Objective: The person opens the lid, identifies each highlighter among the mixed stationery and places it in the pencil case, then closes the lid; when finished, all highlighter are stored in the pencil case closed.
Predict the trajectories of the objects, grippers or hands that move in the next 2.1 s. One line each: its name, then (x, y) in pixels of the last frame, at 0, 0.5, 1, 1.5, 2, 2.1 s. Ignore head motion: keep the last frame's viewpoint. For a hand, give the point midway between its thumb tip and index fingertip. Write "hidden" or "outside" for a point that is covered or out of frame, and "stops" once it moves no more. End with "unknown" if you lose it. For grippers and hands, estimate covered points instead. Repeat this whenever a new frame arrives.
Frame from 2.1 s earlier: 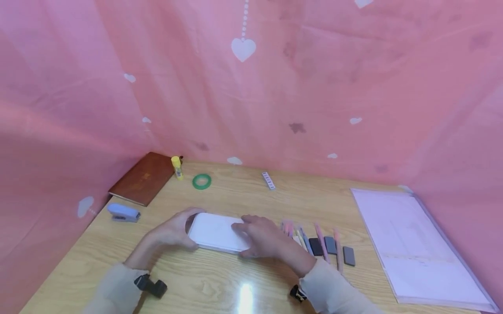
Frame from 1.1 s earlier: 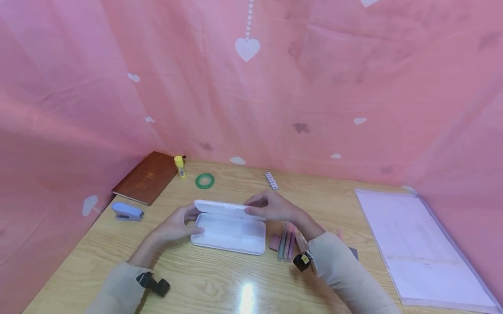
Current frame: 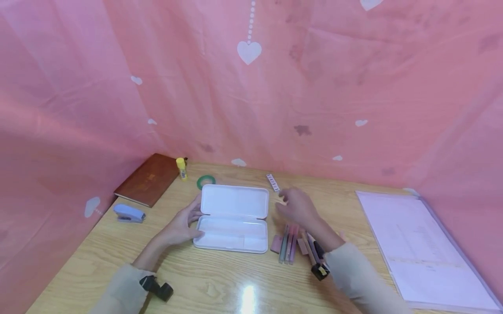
pale green highlighter: (284, 244) (284, 245) (285, 217) (255, 206) (213, 227) (212, 227)
right hand: (284, 202) (295, 232) (288, 212) (254, 204) (221, 226) (220, 228)

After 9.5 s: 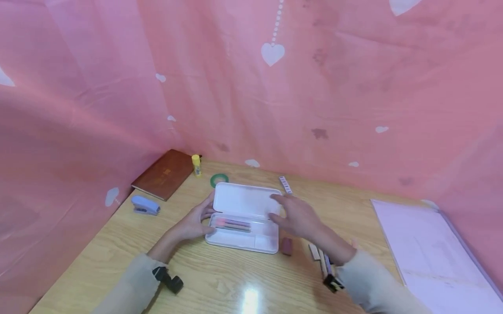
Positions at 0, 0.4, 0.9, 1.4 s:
pale yellow highlighter: (323, 262) (323, 262) (323, 261) (323, 227)
right hand: (277, 206) (325, 224) (330, 239) (323, 224)

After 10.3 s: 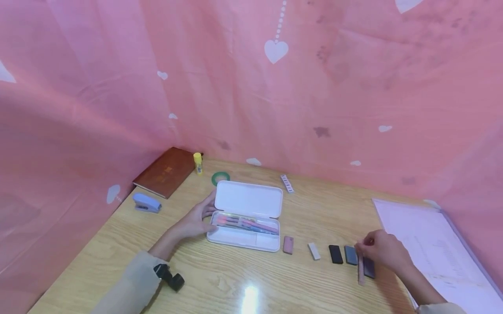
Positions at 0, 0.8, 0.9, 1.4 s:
peach highlighter: (361, 263) (331, 217) (313, 212) (258, 209)
right hand: (367, 247) (328, 212) (312, 210) (256, 210)

